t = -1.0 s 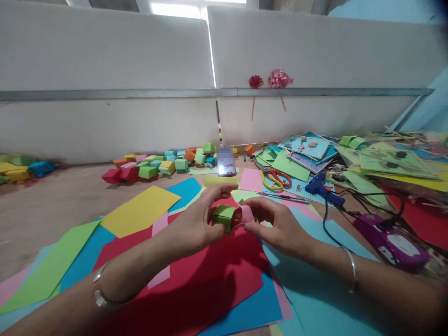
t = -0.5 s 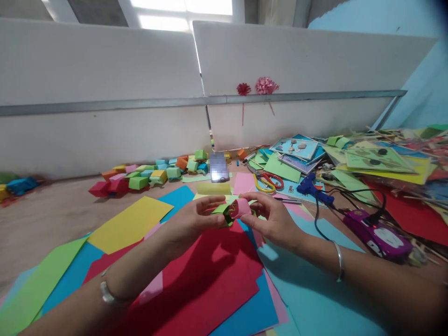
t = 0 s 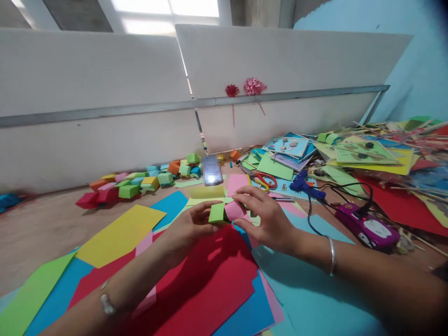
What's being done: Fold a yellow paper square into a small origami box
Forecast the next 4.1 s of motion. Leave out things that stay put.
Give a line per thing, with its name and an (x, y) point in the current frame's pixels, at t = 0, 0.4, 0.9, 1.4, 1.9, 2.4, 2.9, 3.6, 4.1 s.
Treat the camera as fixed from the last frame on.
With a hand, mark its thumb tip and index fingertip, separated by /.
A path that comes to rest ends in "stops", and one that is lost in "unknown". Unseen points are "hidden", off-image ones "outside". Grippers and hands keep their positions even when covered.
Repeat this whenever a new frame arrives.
left hand: (224, 229)/(223, 204) (229, 221)/(224, 203) (230, 218)/(224, 205) (232, 220)/(224, 205) (231, 218)/(223, 206) (230, 216)/(222, 204) (228, 214)/(224, 205) (228, 217)/(225, 206) (222, 214)/(224, 206)
right hand: (236, 216)/(229, 200) (238, 213)/(230, 199) (239, 217)/(219, 207) (236, 218)/(226, 210) (237, 214)/(224, 209) (236, 213)/(227, 209) (236, 216)/(225, 207) (240, 219)/(230, 205) (235, 225)/(226, 217)

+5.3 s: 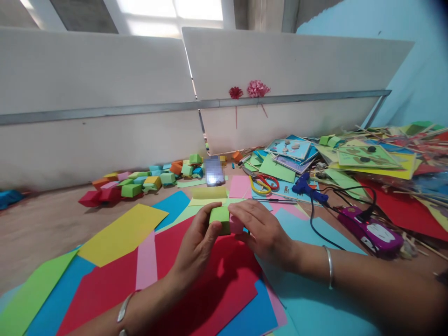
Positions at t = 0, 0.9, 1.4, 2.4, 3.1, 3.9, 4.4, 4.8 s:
green origami box: (220, 217) (220, 219) (223, 217) (213, 224) (215, 228) (220, 232) (227, 235) (226, 236)
pink origami box: (236, 222) (238, 221) (241, 220) (229, 227) (231, 225) (235, 226) (238, 231) (240, 238)
left hand: (221, 216)/(222, 205) (222, 219)/(224, 207) (226, 220)/(223, 206) (233, 234)/(222, 208) (234, 237)/(224, 215) (238, 241)/(232, 214) (240, 243)/(234, 217) (242, 244)/(235, 219)
right hand: (235, 229)/(224, 209) (234, 229)/(229, 197) (240, 222)/(230, 199) (237, 237)/(229, 216) (232, 231)/(225, 232) (236, 232)/(222, 209) (238, 232)/(222, 210) (241, 249)/(221, 212)

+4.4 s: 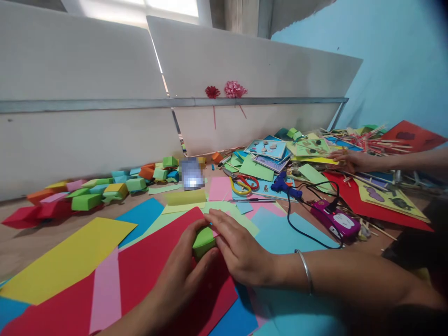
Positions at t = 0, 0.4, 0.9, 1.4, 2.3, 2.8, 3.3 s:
green origami box: (204, 242) (203, 244) (197, 233) (209, 222) stops
pink origami box: (216, 236) (218, 243) (208, 245) (210, 234) stops
left hand: (218, 248)/(212, 222) (219, 250)/(213, 224) (209, 233)/(210, 214) (211, 236)/(206, 210) unknown
right hand: (215, 237)/(198, 215) (219, 255)/(197, 218) (213, 244)/(191, 221) (212, 237)/(206, 208) (213, 233)/(207, 213) (216, 232)/(209, 211) (218, 232)/(205, 214)

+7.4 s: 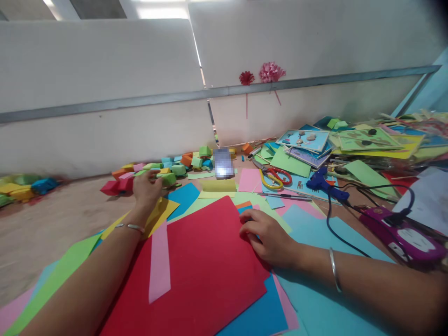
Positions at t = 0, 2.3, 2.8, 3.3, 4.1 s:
yellow paper square: (155, 214) hidden (142, 218) (174, 207) (237, 186)
right hand: (251, 234)/(240, 240) (249, 233)/(240, 240) (245, 235)/(239, 239) (246, 236)/(239, 238) (249, 210)/(249, 205)

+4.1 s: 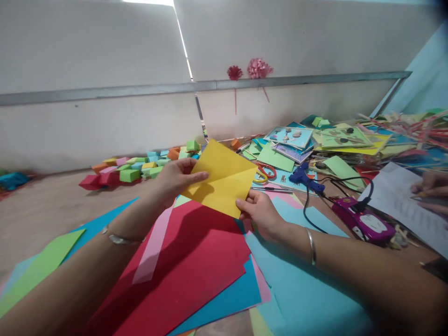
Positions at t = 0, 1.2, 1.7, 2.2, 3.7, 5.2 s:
yellow paper square: (221, 179) (208, 199) (205, 225) (213, 240) (243, 210) (222, 184)
left hand: (214, 176)/(207, 169) (191, 194)/(193, 188) (198, 205)/(195, 222) (206, 238)/(205, 243) (199, 194)/(190, 207) (205, 190)/(201, 199)
right hand: (232, 201)/(233, 197) (236, 199)/(229, 193) (240, 204)/(230, 203) (230, 204)/(233, 214) (256, 197)/(266, 206) (250, 189)/(254, 200)

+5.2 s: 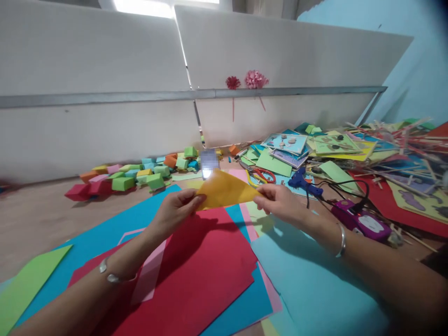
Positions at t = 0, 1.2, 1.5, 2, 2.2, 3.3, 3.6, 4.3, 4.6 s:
yellow paper square: (225, 190) (227, 197) (223, 215) (235, 203) (226, 230) (219, 258) (223, 259) (229, 253) (227, 254)
left hand: (209, 196)/(203, 206) (208, 213)/(206, 210) (200, 228)/(201, 226) (198, 196)/(197, 189) (211, 200)/(210, 197) (230, 221)/(227, 229) (231, 216)/(229, 228) (225, 256)/(225, 216) (221, 248)/(223, 223)
right hand: (254, 194)/(258, 205) (259, 210)/(255, 207) (248, 229)/(255, 233) (254, 213)/(255, 215) (252, 234)/(253, 236) (230, 290)/(249, 293) (239, 235)/(244, 236) (256, 253)/(254, 241) (255, 253)/(253, 239)

